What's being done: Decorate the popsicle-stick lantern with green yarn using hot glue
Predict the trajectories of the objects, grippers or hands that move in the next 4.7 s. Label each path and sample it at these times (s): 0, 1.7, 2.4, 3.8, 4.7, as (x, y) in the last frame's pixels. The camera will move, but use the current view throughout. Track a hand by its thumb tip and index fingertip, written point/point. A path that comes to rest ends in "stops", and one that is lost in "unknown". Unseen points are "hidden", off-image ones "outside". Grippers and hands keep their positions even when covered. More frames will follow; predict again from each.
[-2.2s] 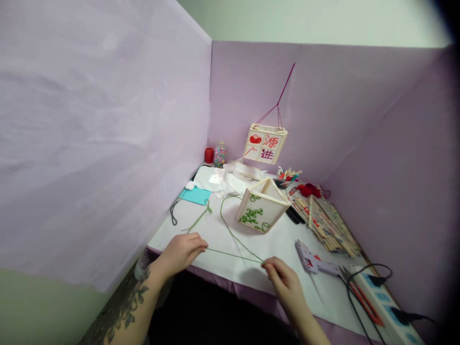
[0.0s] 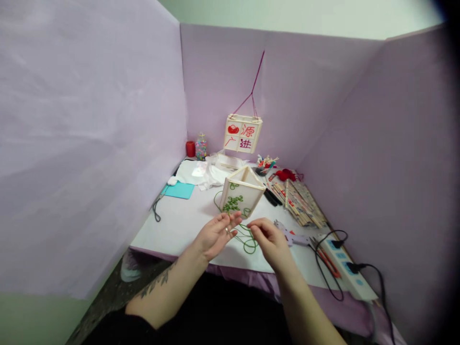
long green yarn strand: (247, 238) (235, 226) (207, 209) (190, 206) (187, 204)
red thread snips: (325, 259) (325, 259) (325, 259) (320, 249) (367, 295)
left hand: (233, 217)/(230, 221) (190, 180)/(184, 180) (191, 206)/(192, 202) (239, 238)/(239, 242) (239, 232)/(237, 239)
right hand: (248, 226)/(244, 226) (325, 268)/(325, 274) (277, 233)/(280, 244) (325, 257)/(328, 263) (372, 305)/(373, 301)

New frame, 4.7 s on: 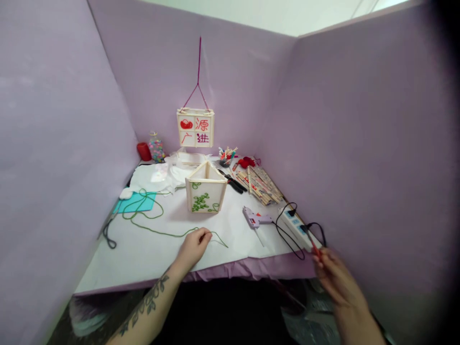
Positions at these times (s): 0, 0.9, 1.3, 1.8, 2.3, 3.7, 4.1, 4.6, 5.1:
long green yarn strand: (146, 220) (149, 220) (147, 217) (144, 220) (146, 220) (146, 220) (142, 221) (140, 217) (138, 210)
red thread snips: (316, 251) (226, 225) (217, 255) (208, 254) (211, 256) (219, 255) (224, 235) stops
short green yarn piece: hidden hidden hidden hidden hidden hidden hidden (196, 236) (226, 212)
left hand: (211, 234)/(210, 240) (205, 233)/(204, 235) (200, 224)/(199, 228) (196, 232)/(196, 237) (198, 234)/(201, 235) (206, 243)/(208, 247) (191, 232)/(189, 235) (169, 215)/(171, 213) (191, 204)/(189, 194)
right hand: (320, 258)/(320, 254) (221, 222)/(216, 227) (216, 242)/(207, 254) (208, 242)/(200, 254) (210, 241)/(202, 253) (218, 237)/(211, 256) (224, 235)/(223, 229) (205, 243)/(206, 250) (223, 214)/(224, 218)

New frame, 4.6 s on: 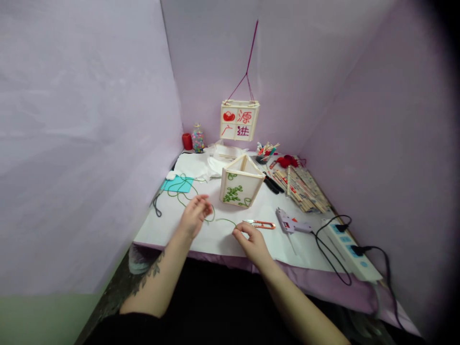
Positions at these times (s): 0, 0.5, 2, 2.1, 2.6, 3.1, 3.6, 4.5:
popsicle-stick lantern with green leaf pattern: (241, 183) (241, 182) (220, 202) (219, 200) (224, 204) (231, 206) stops
red thread snips: (261, 224) (261, 224) (256, 222) (255, 219) (258, 181) (261, 183) stops
lavender hot glue gun: (290, 223) (290, 223) (290, 223) (290, 223) (290, 223) (290, 223) (290, 223) (296, 213)
short green yarn piece: (226, 220) (258, 206) (255, 194) stops
left hand: (205, 197)/(206, 196) (223, 192)/(222, 182) (203, 204)/(202, 202) (203, 203)/(203, 200) (206, 208)/(205, 205) (214, 208)/(213, 204) (209, 195)/(205, 185) (211, 196)/(209, 189)
right hand: (233, 229)/(234, 236) (255, 206)/(255, 211) (264, 217)/(258, 210) (263, 225)/(256, 218) (258, 185)/(260, 186) (256, 205)/(252, 201) (248, 215)/(245, 208) (294, 222)/(289, 212)

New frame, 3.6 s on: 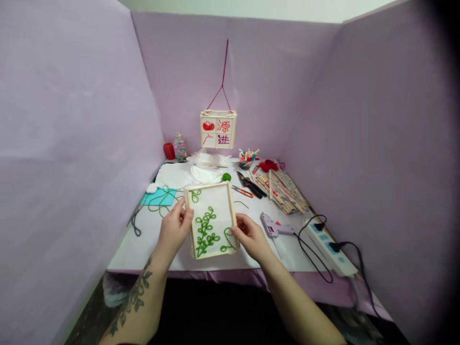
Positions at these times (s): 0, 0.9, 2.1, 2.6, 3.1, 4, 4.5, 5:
popsicle-stick lantern with green leaf pattern: (211, 219) (211, 221) (222, 221) stops
lavender hot glue gun: (274, 226) (277, 221) (313, 216) (249, 206) stops
left hand: (191, 210)/(187, 199) (193, 210)/(192, 203) (205, 210)/(201, 199) (201, 214)/(197, 201) (206, 214)/(201, 202) stops
right hand: (232, 227)/(229, 219) (278, 228)/(272, 218) (303, 219)/(294, 211) (244, 211)/(245, 212) stops

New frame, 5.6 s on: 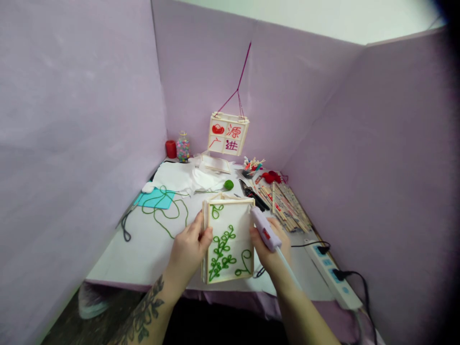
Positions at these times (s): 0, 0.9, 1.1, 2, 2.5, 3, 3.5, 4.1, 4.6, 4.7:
right hand: (253, 227)/(254, 231) (253, 227)/(255, 234) (253, 227)/(255, 235) (254, 227)/(257, 234) (254, 227)/(258, 237) (252, 230)/(256, 240) (254, 228)/(258, 234) (253, 228)/(258, 239) (256, 229)/(258, 233) (256, 229)/(258, 233)

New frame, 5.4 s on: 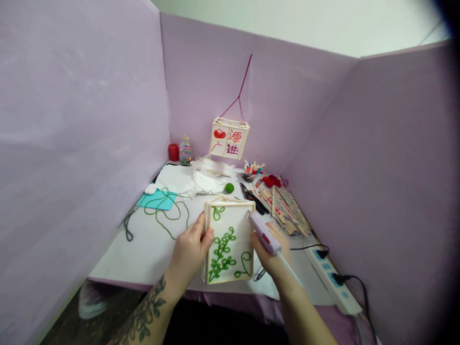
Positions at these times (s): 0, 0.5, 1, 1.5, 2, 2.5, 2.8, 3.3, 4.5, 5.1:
popsicle-stick lantern with green leaf pattern: (229, 241) (230, 241) (230, 241) (230, 241) (230, 241) (230, 241) (229, 240) (225, 237) (198, 228) (232, 258)
lavender hot glue gun: (265, 234) (268, 232) (268, 232) (267, 232) (267, 231) (267, 232) (262, 234) (275, 234) (285, 239) (283, 236)
left hand: (210, 229)/(206, 213) (210, 229)/(206, 214) (211, 228)/(206, 213) (210, 229)/(207, 213) (210, 229)/(206, 213) (210, 229)/(207, 213) (210, 229)/(206, 213) (205, 223)/(202, 210) (173, 220)/(170, 211) (211, 230)/(212, 230)
right hand: (254, 231)/(257, 241) (254, 229)/(256, 235) (254, 229)/(257, 238) (253, 230)/(257, 238) (253, 229)/(257, 237) (253, 229)/(256, 236) (250, 231)/(256, 241) (256, 233)/(256, 232) (268, 238)/(267, 239) (264, 238)/(260, 231)

